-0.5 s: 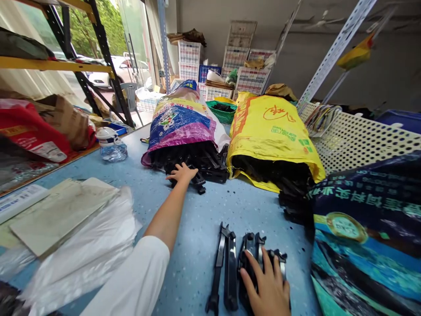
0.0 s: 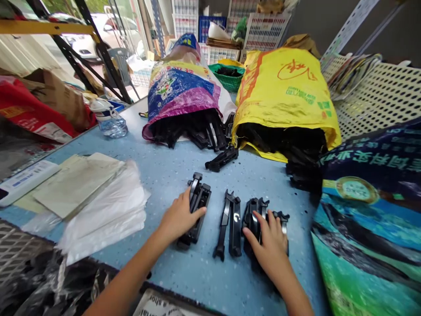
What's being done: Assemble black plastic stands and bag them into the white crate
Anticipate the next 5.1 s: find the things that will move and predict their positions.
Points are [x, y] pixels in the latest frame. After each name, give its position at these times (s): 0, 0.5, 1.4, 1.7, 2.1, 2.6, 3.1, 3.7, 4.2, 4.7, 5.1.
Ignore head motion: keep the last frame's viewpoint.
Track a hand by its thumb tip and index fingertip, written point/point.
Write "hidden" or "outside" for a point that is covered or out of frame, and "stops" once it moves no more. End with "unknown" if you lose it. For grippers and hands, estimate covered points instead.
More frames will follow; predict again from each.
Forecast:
black plastic folding stand: [191, 204] [187, 219] [153, 270] [144, 294] [145, 302] [142, 270] [149, 268] [100, 297] [159, 311] [180, 298] [176, 300]
black plastic folding stand: [198, 217] [205, 235] [200, 232] stops
black plastic folding stand: [254, 226] [238, 231] stops
black plastic folding stand: [279, 241] [266, 251] stops
left hand: [203, 207]/[191, 187] [185, 210]/[188, 202] [155, 245]/[179, 235] [158, 248]/[180, 248] [163, 264]/[181, 244] [140, 229]/[171, 238] [147, 226]/[176, 239] [112, 273]/[127, 261] unknown
right hand: [249, 227]/[254, 214] [206, 259]/[205, 237] [171, 245]/[172, 222] [169, 249]/[183, 238] [163, 272]/[191, 254] [160, 278]/[166, 253] outside [174, 289]/[181, 314] [181, 250]/[187, 275] [167, 261]/[167, 293] unknown

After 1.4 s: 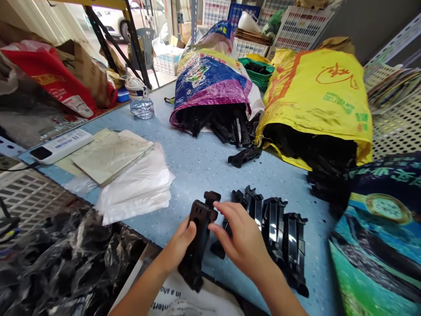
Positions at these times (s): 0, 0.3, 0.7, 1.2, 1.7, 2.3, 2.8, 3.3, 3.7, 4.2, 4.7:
black plastic folding stand: [198, 241] [194, 259] [203, 264] [191, 238] [199, 238] [163, 252] [201, 276] [214, 270] [221, 270] [189, 215] [191, 209]
black plastic folding stand: [225, 230] [225, 230] [225, 230] [225, 230] [225, 230] [225, 230] [225, 230] [225, 230] [225, 230] [225, 230] [222, 220]
left hand: [194, 221]/[208, 217] [199, 224]/[212, 228] [207, 237]/[217, 225] [185, 204]/[208, 218] [192, 202]/[214, 219] [175, 235]/[184, 228] unknown
right hand: [213, 223]/[213, 203] [211, 226]/[220, 220] [220, 242]/[229, 234] [216, 247]/[213, 228] [191, 310]/[209, 295] [215, 261]/[220, 282] [215, 230]/[219, 253] [198, 238]/[195, 265] unknown

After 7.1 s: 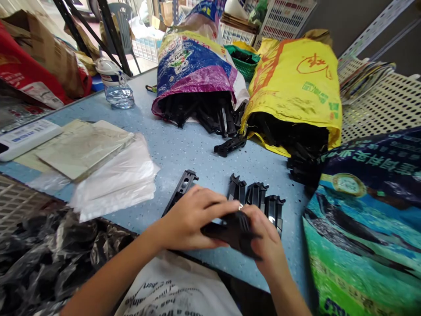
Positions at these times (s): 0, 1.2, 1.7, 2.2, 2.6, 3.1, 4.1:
black plastic folding stand: [232, 232] [195, 227] [185, 227] [227, 218] [200, 193] [203, 201] [203, 201]
black plastic folding stand: [236, 190] [236, 190] [236, 190] [238, 197] [235, 200] [264, 293] [195, 224]
left hand: [222, 237]/[236, 203] [195, 187]/[213, 209] [181, 215]/[192, 199] [239, 235]/[241, 209] [216, 207]/[218, 189] unknown
right hand: [251, 215]/[242, 227] [192, 284]/[208, 271] [213, 249]/[212, 260] [240, 179]/[245, 182] [248, 183]/[249, 190] [273, 255]/[257, 268] [225, 253]/[229, 251]

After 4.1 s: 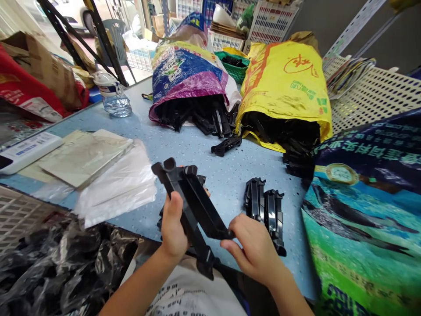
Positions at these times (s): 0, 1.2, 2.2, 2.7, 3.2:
black plastic folding stand: [194, 213] [225, 219] [232, 200] stops
black plastic folding stand: [255, 199] [256, 203] [255, 251] [258, 271] [260, 255]
left hand: [179, 189]/[195, 182] [244, 201]/[229, 181] [253, 218]/[266, 246] [238, 223]/[282, 281] [247, 223]/[275, 253]
right hand: [225, 242]/[229, 242] [252, 176]/[258, 182] [281, 220]/[280, 207] [293, 240]/[294, 218] [298, 240]/[295, 219]

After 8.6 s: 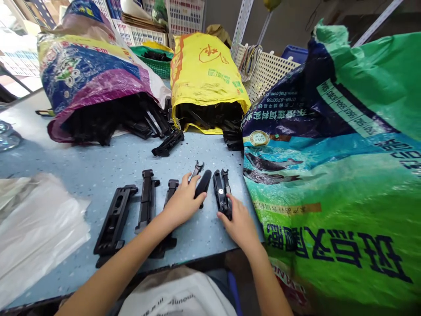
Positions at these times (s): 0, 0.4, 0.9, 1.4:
black plastic folding stand: [197, 187] [195, 178] stops
black plastic folding stand: [222, 193] [230, 201] [164, 243] [206, 217]
left hand: [203, 189]/[200, 176] [210, 202]/[204, 180] [173, 229]/[193, 209] [210, 246]/[209, 183]
right hand: [225, 209]/[229, 195] [236, 227]/[232, 214] [194, 216]/[197, 214] [246, 225]/[226, 246]

